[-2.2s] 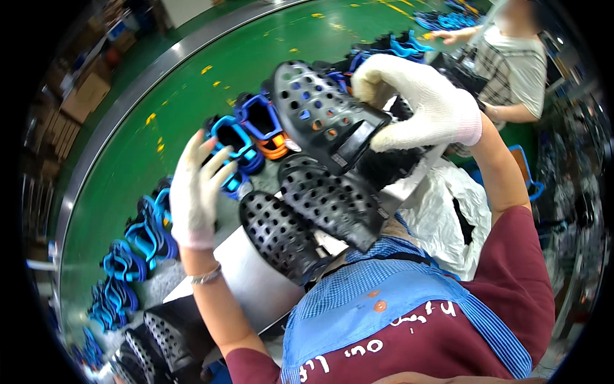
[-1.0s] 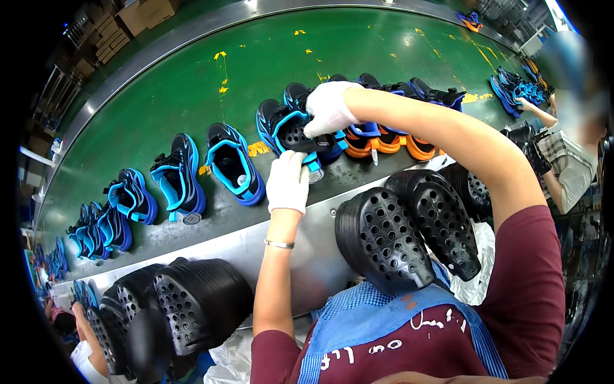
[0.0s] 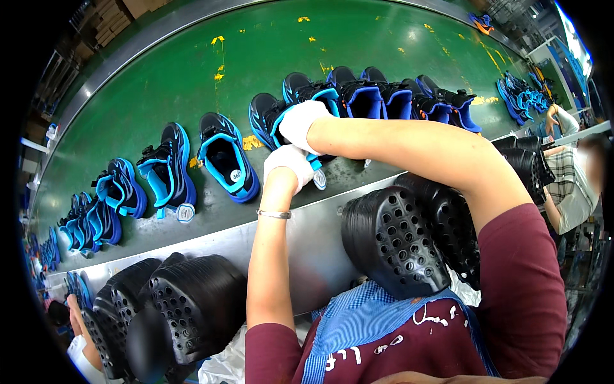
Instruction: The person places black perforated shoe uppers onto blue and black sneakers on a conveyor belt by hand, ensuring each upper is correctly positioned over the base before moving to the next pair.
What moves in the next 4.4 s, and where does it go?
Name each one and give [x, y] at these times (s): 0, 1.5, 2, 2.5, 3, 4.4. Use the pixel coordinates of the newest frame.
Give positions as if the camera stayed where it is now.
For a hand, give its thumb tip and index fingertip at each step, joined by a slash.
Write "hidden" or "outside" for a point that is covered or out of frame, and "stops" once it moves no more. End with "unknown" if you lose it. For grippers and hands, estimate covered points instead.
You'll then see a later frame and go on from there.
black perforated shoe upper: hidden [515, 176] [515, 176] [515, 176] [514, 174] [397, 133]
black sneaker with light blue trim: [276, 132] [278, 138] [257, 130] [245, 134] [287, 129] [287, 129]
left hand: [317, 163]/[303, 161] [280, 138]/[260, 138] [275, 134]/[260, 138] [253, 129]/[236, 131] [324, 149]/[309, 129] [405, 127]/[402, 110]
right hand: [306, 140]/[302, 136] [502, 212]/[502, 198] [519, 209]/[520, 201] [526, 198]/[531, 190] [512, 192]/[522, 183] [439, 153]/[436, 125]

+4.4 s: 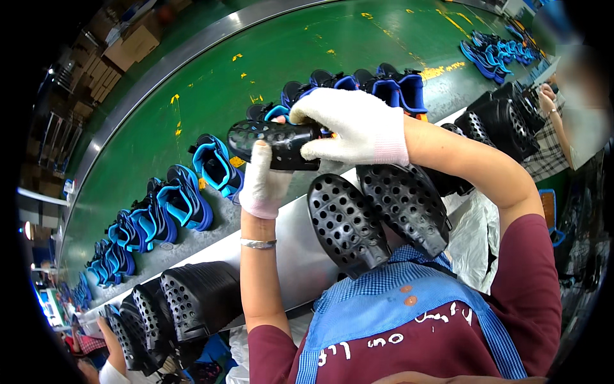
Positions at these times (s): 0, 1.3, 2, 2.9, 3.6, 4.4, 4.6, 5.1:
black perforated shoe upper: [452, 156] [452, 156] [452, 156] [452, 156] [481, 140] [360, 112] [305, 122] [330, 125]
black sneaker with light blue trim: [270, 114] [273, 129] [269, 129] [256, 149] [243, 151] stops
left hand: [261, 140]/[285, 120] [311, 154]/[302, 151] [312, 153]/[304, 153] [264, 167]/[260, 141] [309, 147]/[306, 137] [316, 72]/[347, 62] [282, 94]/[297, 82] [325, 144]/[314, 133]
right hand: [312, 150]/[309, 122] [296, 139]/[299, 134] [286, 134]/[287, 131] [494, 172]/[496, 147] [481, 171]/[487, 141] [413, 137]/[398, 87] [349, 139]/[345, 109] [348, 125]/[363, 113]

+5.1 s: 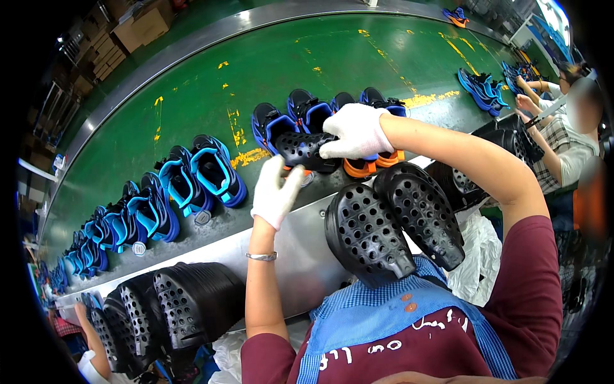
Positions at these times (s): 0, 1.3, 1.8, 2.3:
left hand: [299, 169]/[289, 156] [307, 166]/[300, 168] [306, 166]/[291, 166] [293, 142]/[282, 149]
right hand: [323, 153]/[342, 140] [288, 143]/[283, 139] [286, 140]/[295, 134] [491, 156]/[491, 154]

